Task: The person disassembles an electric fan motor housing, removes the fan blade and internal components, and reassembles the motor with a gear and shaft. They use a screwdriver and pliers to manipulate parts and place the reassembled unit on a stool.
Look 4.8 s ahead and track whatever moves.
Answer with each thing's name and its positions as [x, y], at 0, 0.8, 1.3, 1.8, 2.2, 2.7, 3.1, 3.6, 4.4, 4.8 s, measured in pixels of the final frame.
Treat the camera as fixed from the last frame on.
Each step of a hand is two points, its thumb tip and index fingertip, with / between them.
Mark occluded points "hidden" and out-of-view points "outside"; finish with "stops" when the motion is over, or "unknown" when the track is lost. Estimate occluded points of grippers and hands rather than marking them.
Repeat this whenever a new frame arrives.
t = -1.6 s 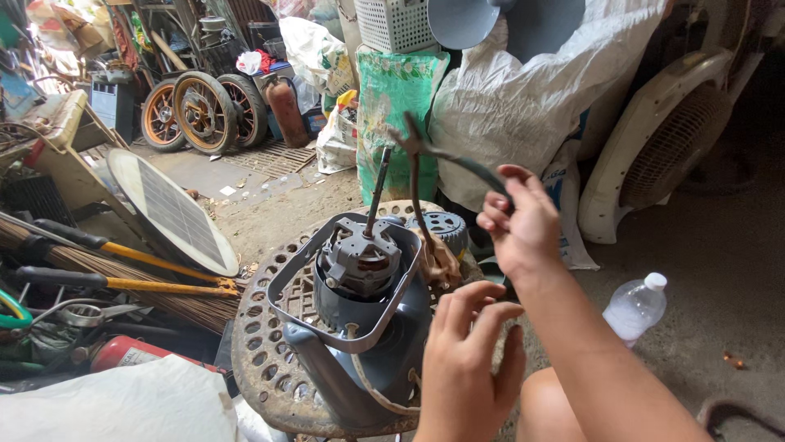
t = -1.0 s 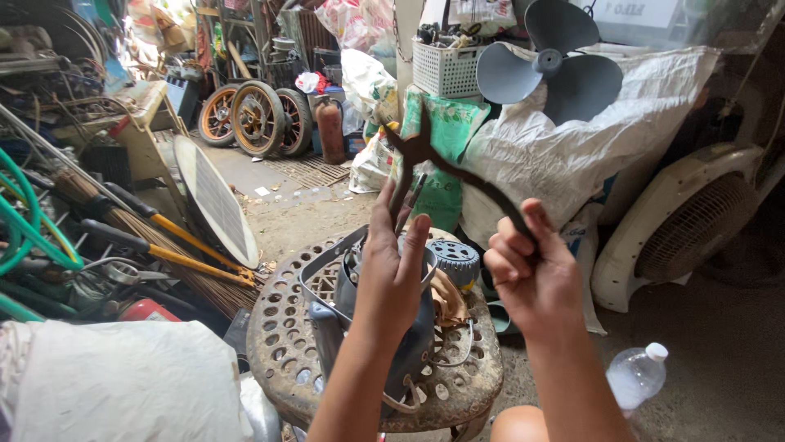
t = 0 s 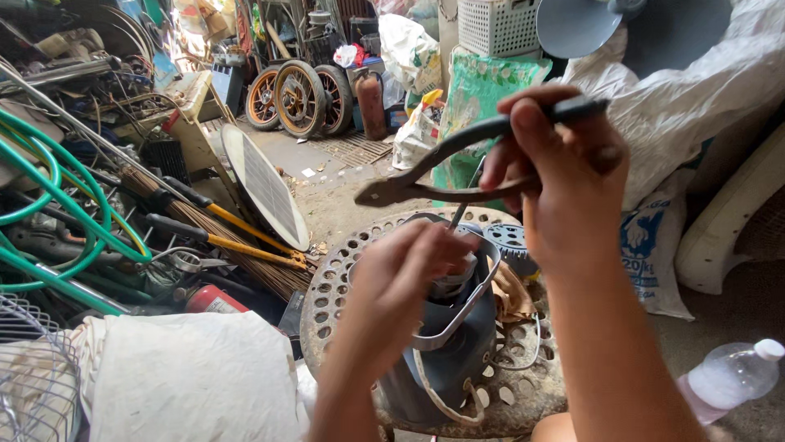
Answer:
rusty long-handled pliers: [472, 166] [415, 222] [394, 231] [385, 233] [368, 244] [364, 242] [369, 242] [351, 231] [322, 237] [366, 212]
gray fan motor housing with shaft: [439, 313] [439, 313] [439, 313] [439, 313] [439, 313] [439, 313] [407, 292] [391, 282] [376, 286] [375, 281]
left hand: [433, 236]/[463, 249] [362, 248]/[377, 242] [382, 256]/[401, 265] [365, 247]/[384, 263] [356, 256]/[381, 264] [357, 259]/[380, 269] [404, 316]/[340, 263] [395, 314]/[333, 257] [384, 314]/[335, 260] [383, 313]/[333, 260]
right hand: [521, 117]/[508, 118] [406, 159]/[370, 143] [364, 176]/[346, 144] [393, 154]/[365, 209] [354, 199]/[349, 203] [361, 214]/[387, 108] [350, 229]/[323, 149] [316, 173]/[311, 138] [278, 184]/[245, 157] [364, 157]/[332, 147]

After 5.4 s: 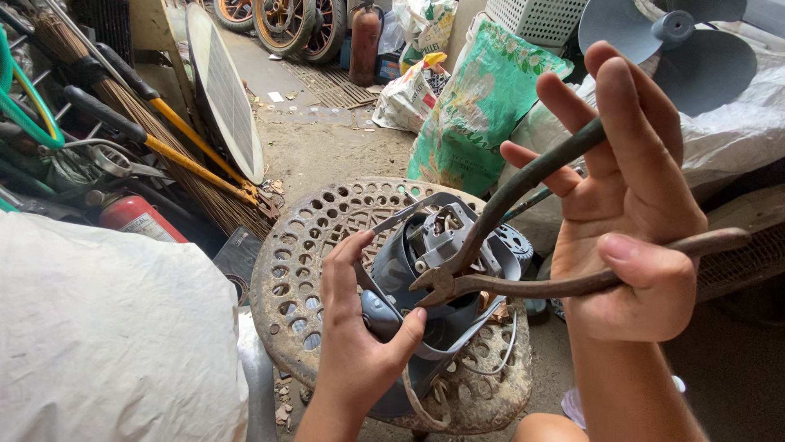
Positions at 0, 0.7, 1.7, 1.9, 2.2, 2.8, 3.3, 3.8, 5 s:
rusty long-handled pliers: [527, 239] [443, 230] [480, 241] [484, 255] [487, 268] [408, 208] [433, 205] [467, 261] [464, 233]
gray fan motor housing with shaft: [432, 289] [431, 306] [420, 300] [417, 297] [419, 298] [420, 309] [421, 303] [420, 306] [416, 312]
left hand: [417, 314]/[367, 233] [394, 311]/[368, 297] [432, 353]/[360, 233] [431, 349]/[360, 234] [431, 349]/[363, 235] [435, 354]/[363, 234] [433, 352]/[360, 233] [437, 355]/[366, 237] [429, 356]/[353, 238]
right hand: [604, 244]/[602, 106] [491, 153]/[451, 51] [494, 277]/[472, 144] [478, 313]/[476, 161] [477, 322]/[487, 171] [409, 199]/[348, 116] [445, 214]/[395, 92] [473, 307]/[451, 180] [455, 276]/[461, 121]

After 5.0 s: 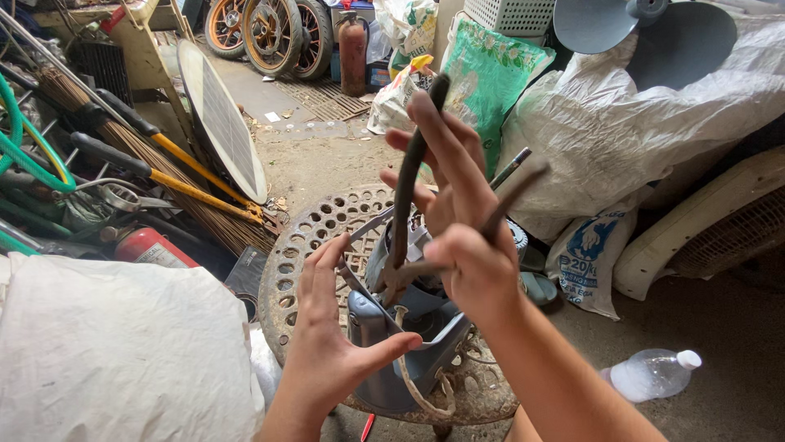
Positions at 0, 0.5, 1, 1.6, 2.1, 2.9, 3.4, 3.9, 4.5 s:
rusty long-handled pliers: [429, 221] [447, 299] [405, 228] [396, 208] [451, 263] [484, 259] [437, 259] [429, 247] [465, 247]
gray fan motor housing with shaft: [407, 301] [410, 303] [407, 304] [407, 304] [405, 297] [416, 298] [408, 301] [405, 301] [453, 314]
left hand: [421, 340]/[341, 237] [423, 344]/[348, 240] [416, 343]/[338, 240] [417, 341]/[340, 239] [415, 342]/[367, 258] [419, 349]/[372, 301] [411, 344]/[352, 246] [405, 344]/[348, 255] [433, 250]/[431, 243]
right hand: [425, 261]/[417, 118] [445, 339]/[468, 216] [405, 251]/[366, 135] [401, 181]/[369, 97] [447, 298]/[458, 149] [486, 289]/[514, 151] [438, 303]/[441, 163] [431, 298]/[424, 125] [536, 278]/[428, 168]

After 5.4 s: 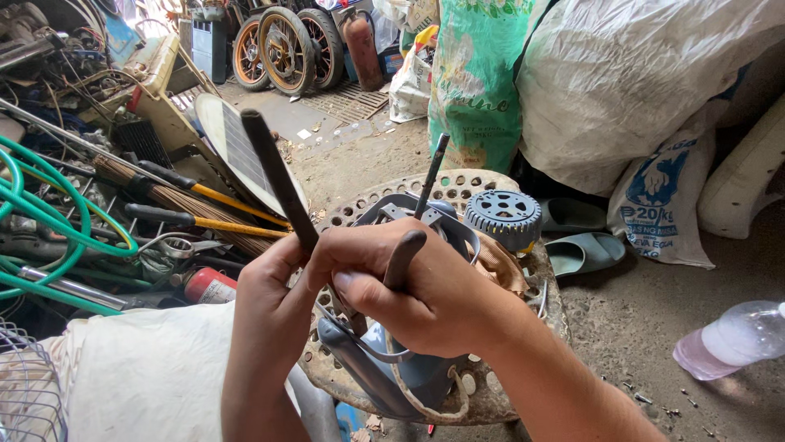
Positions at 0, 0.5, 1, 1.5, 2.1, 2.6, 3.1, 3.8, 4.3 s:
rusty long-handled pliers: [343, 258] [304, 253] [300, 241] [297, 225] [292, 239] [274, 215] [207, 214] hidden hidden
gray fan motor housing with shaft: [399, 313] [399, 313] [399, 313] [383, 310] [367, 318] [368, 312] [368, 312] [388, 293] [394, 290]
left hand: [331, 250]/[337, 244] [312, 250]/[329, 261] [302, 244]/[321, 254] [257, 259]/[267, 271] [281, 286]/[290, 286] [293, 266]/[307, 247] [209, 260]/[250, 251] [337, 279]/[338, 288] [320, 267]/[311, 259]
right hand: [348, 287]/[325, 293] [315, 323]/[317, 297] [312, 292]/[301, 206] [260, 206]/[260, 153] [250, 229]/[236, 210] [244, 218]/[210, 156] [250, 204]/[256, 157] [354, 316]/[333, 304] [356, 305]/[366, 312]

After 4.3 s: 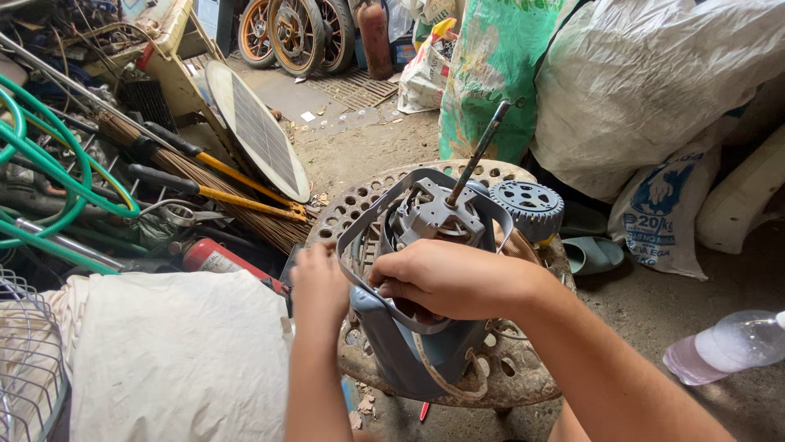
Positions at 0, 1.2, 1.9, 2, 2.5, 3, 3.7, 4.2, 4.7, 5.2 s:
gray fan motor housing with shaft: [423, 282] [429, 279] [433, 280] [439, 280] [431, 279] [437, 281] [432, 281] [421, 277] [426, 276] [430, 275]
left hand: [340, 255]/[330, 246] [285, 274]/[324, 213] [273, 293]/[328, 222] [275, 292]/[332, 223] [274, 288]/[340, 227] [280, 284]/[348, 230] [299, 280]/[360, 232] [289, 281]/[354, 237] [290, 281]/[355, 239] [289, 280]/[352, 245]
right hand: [387, 294]/[395, 302] [388, 300]/[379, 295] [390, 294]/[392, 293] [385, 286]/[403, 289] [394, 300]/[395, 296] [396, 302]/[387, 291] [399, 304]/[391, 294] [398, 300]/[397, 296] [386, 296]/[403, 300] [392, 301]/[406, 300]

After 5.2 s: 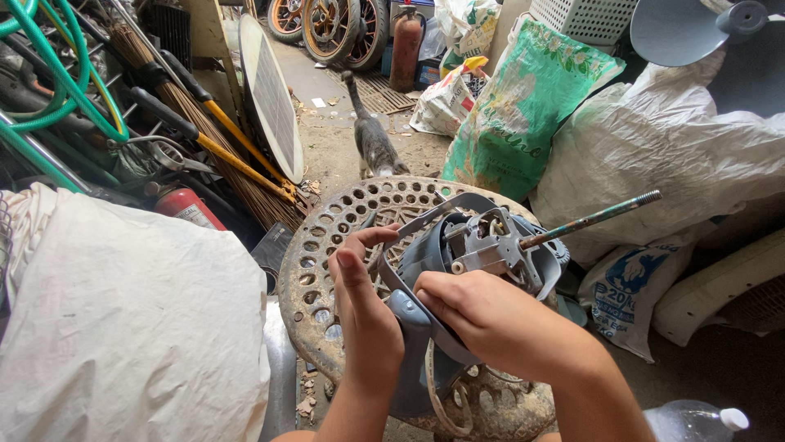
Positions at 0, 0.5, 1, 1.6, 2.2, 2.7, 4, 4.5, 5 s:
gray fan motor housing with shaft: [464, 292] [458, 291] [456, 293] [460, 290] [457, 290] [475, 288] [480, 290] [478, 289] [484, 286]
left hand: [335, 256]/[391, 237] [325, 261]/[390, 240] [316, 261]/[393, 239] [316, 261]/[391, 238] [316, 263]/[391, 238] [317, 258]/[388, 237] [308, 250]/[378, 237] [301, 249]/[381, 234] [333, 248]/[411, 272]
right hand: [419, 307]/[430, 310] [432, 306]/[420, 302] [426, 311]/[418, 296] [428, 304]/[415, 296] [423, 301]/[405, 299] [434, 321]/[430, 308] [434, 342]/[429, 336] [437, 335]/[429, 324] [424, 338]/[423, 329]

